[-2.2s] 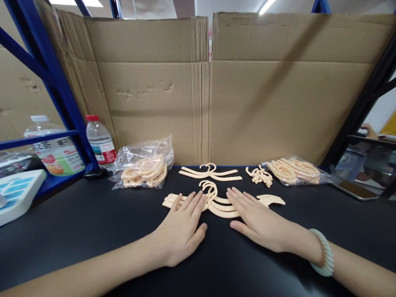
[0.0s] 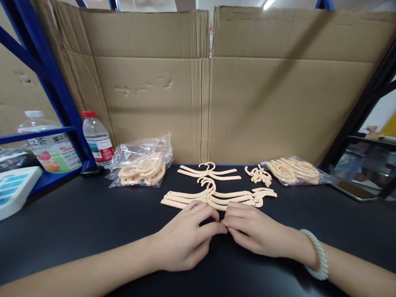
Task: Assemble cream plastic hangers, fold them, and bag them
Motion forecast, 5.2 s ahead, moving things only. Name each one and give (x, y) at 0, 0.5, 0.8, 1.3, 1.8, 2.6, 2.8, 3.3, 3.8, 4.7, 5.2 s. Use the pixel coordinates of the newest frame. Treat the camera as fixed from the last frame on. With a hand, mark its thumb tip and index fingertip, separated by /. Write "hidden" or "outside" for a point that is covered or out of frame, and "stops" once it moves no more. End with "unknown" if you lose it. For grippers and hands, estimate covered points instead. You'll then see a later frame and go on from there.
small cream hanger end piece: hidden hidden hidden hidden hidden hidden hidden (256, 172) (256, 172) (257, 169) (260, 165)
left hand: (208, 236)/(230, 234) (207, 236)/(229, 232) (206, 237)/(228, 235) (206, 237)/(210, 242) (188, 200)/(194, 197) (186, 186)/(189, 188) stops
right hand: (231, 229)/(226, 237) (230, 228)/(227, 235) (228, 229)/(227, 235) (233, 178)/(229, 176) (242, 172)/(241, 174) (249, 174)/(245, 176) (256, 171)/(252, 173) (256, 180)/(250, 180) (256, 180)/(248, 180) (257, 165)/(252, 166) (251, 175)/(253, 172)

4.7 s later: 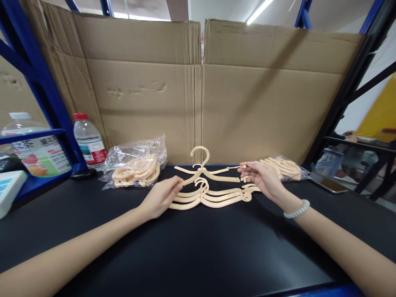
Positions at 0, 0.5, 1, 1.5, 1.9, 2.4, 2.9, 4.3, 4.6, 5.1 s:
cream plastic hanger: (202, 169) (201, 169) (203, 172) (205, 175) (205, 176) (206, 175) (201, 173) (201, 200) (201, 196) (202, 196)
small cream hanger end piece: (246, 167) (248, 164) (245, 168) (244, 170) (244, 171) (242, 170) (243, 167) (254, 197) (253, 194) (253, 193)
left hand: (182, 185)/(183, 189) (181, 185)/(182, 189) (182, 186)/(184, 190) (182, 188)/(184, 190) (182, 188)/(184, 190) (182, 188)/(184, 190) (187, 191)/(187, 189) (176, 204)/(176, 211) (179, 198)/(177, 203) (184, 205)/(193, 203)
right hand: (246, 164)/(241, 165) (240, 173)/(242, 170) (240, 175)/(244, 178) (237, 181)/(244, 182) (238, 183)/(245, 182) (236, 183)/(242, 183) (234, 178)/(240, 178) (256, 197)/(256, 196) (254, 196)/(256, 194) (255, 194)/(256, 193)

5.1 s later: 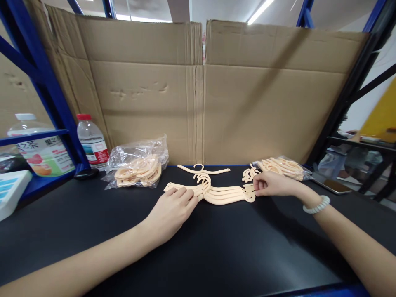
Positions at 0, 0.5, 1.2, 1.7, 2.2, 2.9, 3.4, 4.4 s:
cream plastic hanger: (202, 171) (202, 171) (202, 171) (202, 171) (202, 171) (202, 171) (202, 170) (218, 152)
left hand: (186, 205)/(195, 203) (197, 209)/(194, 217) (195, 211)/(195, 219) (194, 209)/(195, 216) (196, 208)/(195, 212) (202, 219)/(203, 223) (201, 220)/(202, 224) (191, 204)/(202, 197)
right hand: (257, 194)/(258, 193) (250, 195)/(250, 198) (251, 207)/(252, 207) (258, 233)/(254, 230) (258, 231)/(255, 231) (242, 189)/(243, 187) (230, 172)/(225, 168) (238, 171)/(243, 172)

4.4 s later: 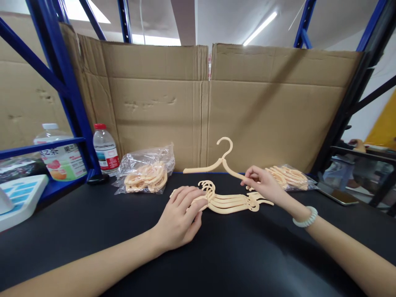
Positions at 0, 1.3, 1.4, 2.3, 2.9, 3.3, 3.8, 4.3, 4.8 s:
cream plastic hanger: (223, 160) (211, 187) (211, 187) (206, 183) (200, 182) (202, 185) (207, 189) (208, 190) (202, 181)
small cream hanger end piece: hidden (261, 181) (261, 181) (256, 170) (243, 170) (250, 173) (247, 177) (245, 178) (247, 172)
left hand: (198, 210)/(209, 204) (197, 202)/(203, 193) (197, 202)/(203, 193) (196, 200)/(200, 190) (193, 196)/(196, 185) (193, 197)/(197, 186) (194, 200)/(200, 189) (193, 200)/(200, 191) (194, 198)/(198, 188)
right hand: (243, 179)/(247, 180) (265, 184)/(257, 186) (266, 185)/(258, 187) (259, 166)/(258, 168) (245, 182)/(250, 179) (245, 183)/(247, 184) (241, 186)/(246, 190) (237, 187)/(245, 192) (241, 184)/(243, 185)

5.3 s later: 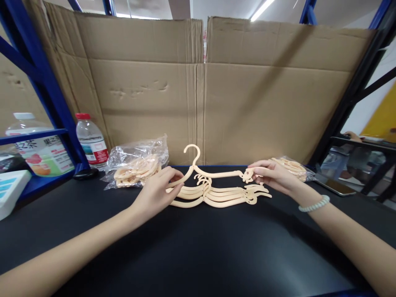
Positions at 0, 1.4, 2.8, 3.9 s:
cream plastic hanger: (204, 200) (206, 200) (206, 190) (206, 190)
cream plastic hanger: (194, 167) (204, 206) (206, 195) (206, 194)
cream plastic hanger: (204, 195) (206, 195) (207, 187) (207, 186)
cream plastic hanger: (207, 187) (208, 187) (209, 180) (209, 180)
small cream hanger end piece: (257, 196) (261, 195) (261, 187) (255, 187)
small cream hanger end piece: (250, 173) (266, 201) (263, 191) (258, 192)
bunch of small cream hanger end pieces: (255, 176) (255, 176) (255, 176) (243, 169)
left hand: (181, 183)/(182, 182) (192, 212)/(196, 192) (198, 202)/(196, 185) (198, 203)/(196, 185)
right hand: (253, 171)/(248, 170) (231, 215)/(224, 191) (235, 192)/(226, 178) (255, 174)/(239, 173)

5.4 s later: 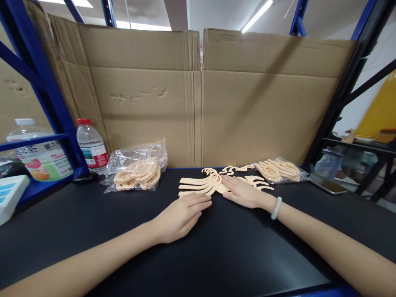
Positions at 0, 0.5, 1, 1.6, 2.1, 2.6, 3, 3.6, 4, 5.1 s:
cream plastic hanger: (215, 190) (213, 188) (212, 189) (212, 189) (212, 189) (212, 189) (213, 189) (215, 187) (228, 176) (228, 185)
small cream hanger end piece: (263, 187) (261, 186) (253, 188) (253, 188) (253, 188) (253, 188) (259, 185) (273, 197) (270, 194) (262, 186)
small cream hanger end piece: (228, 172) (228, 172) (228, 172) (228, 171) (228, 166) (196, 203) (177, 187) (172, 182) stops
left hand: (201, 214)/(214, 206) (200, 219)/(214, 217) (200, 219)/(214, 217) (197, 217)/(208, 212) (204, 229)/(214, 217) (205, 204)/(204, 209) (190, 189)/(184, 194) (189, 190)/(184, 190) (185, 186)/(181, 188) (185, 196)/(177, 192)
right hand: (223, 195)/(219, 179) (220, 192)/(217, 178) (235, 170)/(233, 172) (232, 171)/(231, 174) (231, 170)/(230, 169) (211, 217)/(205, 213) (229, 195)/(226, 192) (228, 195)/(231, 195) (231, 185)/(231, 188) (229, 189)/(226, 191)

